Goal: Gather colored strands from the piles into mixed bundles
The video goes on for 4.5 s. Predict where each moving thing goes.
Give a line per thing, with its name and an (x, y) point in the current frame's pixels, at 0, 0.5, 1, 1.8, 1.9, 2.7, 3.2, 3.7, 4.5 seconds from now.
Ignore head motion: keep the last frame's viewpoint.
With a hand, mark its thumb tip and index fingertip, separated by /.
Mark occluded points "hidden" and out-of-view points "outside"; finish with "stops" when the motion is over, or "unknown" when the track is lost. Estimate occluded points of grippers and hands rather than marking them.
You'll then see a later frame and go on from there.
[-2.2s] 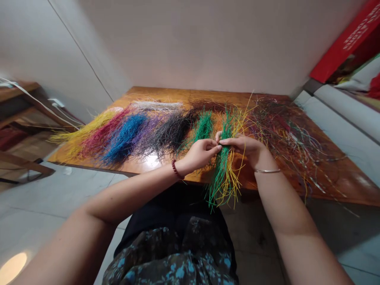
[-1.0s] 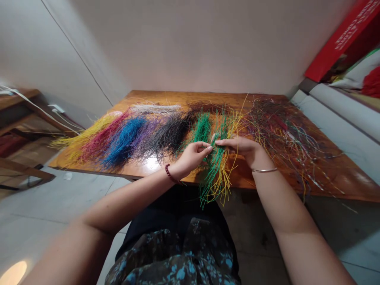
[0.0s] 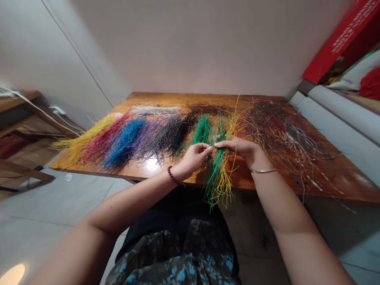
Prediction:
bundle of green and yellow strands: (223, 158) (225, 158) (227, 159) (234, 161) (235, 160) (230, 158) stops
small tuft of green strands: hidden (206, 160) (169, 147) (189, 132) (194, 133) hidden hidden hidden hidden
single yellow strand: hidden hidden hidden hidden hidden hidden (219, 151) (194, 151) (100, 127)
left hand: (216, 148)/(212, 153) (205, 145)/(203, 151) (172, 136)/(171, 143) (193, 122)/(192, 128) (198, 126)/(197, 131) (224, 151)/(219, 155) (220, 150)/(215, 157) (182, 163)/(177, 168) (103, 131)/(104, 135)
right hand: (215, 146)/(216, 147) (216, 144)/(219, 145) (220, 144)/(222, 143) (224, 148)/(228, 147) (225, 147)/(228, 147) (222, 145)/(225, 147) (221, 143)/(222, 145) (221, 143)/(221, 143) (223, 144)/(225, 145)

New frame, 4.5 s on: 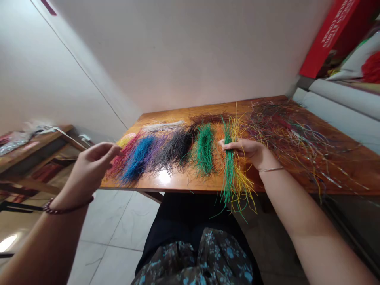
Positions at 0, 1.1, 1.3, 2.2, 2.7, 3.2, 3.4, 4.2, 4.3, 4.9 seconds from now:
bundle of green and yellow strands: (232, 161) (229, 162) (229, 163) (228, 146) (223, 143) (223, 146) (225, 143) (226, 142) (226, 143) (223, 145)
right hand: (223, 150)/(226, 150) (219, 150)/(221, 151) (220, 150)/(220, 155) (220, 136)/(228, 140) (226, 136)/(221, 134) (223, 135)/(226, 141) (222, 135)/(227, 139) (222, 137)/(230, 137) (221, 138)/(231, 139) (219, 141)/(224, 142)

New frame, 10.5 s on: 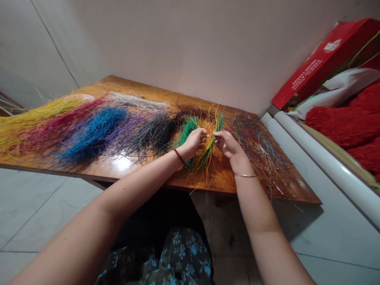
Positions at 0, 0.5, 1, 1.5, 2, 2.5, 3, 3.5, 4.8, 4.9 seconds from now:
left hand: (206, 133)/(206, 135) (214, 132)/(214, 137) (214, 133)/(213, 137) (210, 136)/(209, 136) (217, 136)/(214, 137) (216, 137)/(215, 138) (216, 136)/(213, 137) stops

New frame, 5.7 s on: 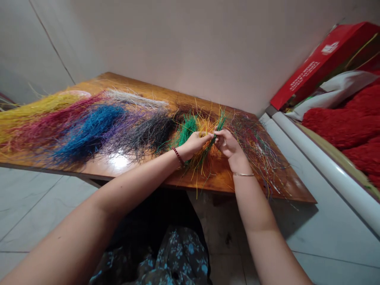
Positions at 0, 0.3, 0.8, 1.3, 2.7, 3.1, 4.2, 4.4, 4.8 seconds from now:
left hand: (215, 136)/(211, 141) (206, 133)/(207, 136) (216, 137)/(213, 141) (215, 136)/(213, 140) (215, 129)/(211, 138) (219, 140)/(213, 139) (209, 132)/(209, 135) (211, 132)/(209, 134) (219, 140)/(211, 140)

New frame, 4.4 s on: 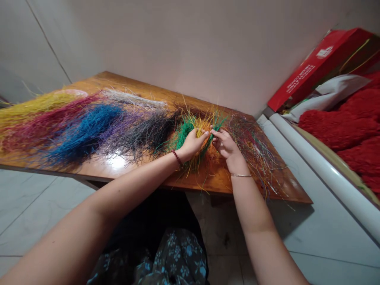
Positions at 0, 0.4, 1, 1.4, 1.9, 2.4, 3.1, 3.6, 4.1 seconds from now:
left hand: (209, 133)/(207, 135) (217, 141)/(210, 141) (207, 134)/(208, 137) (207, 134)/(206, 138) unknown

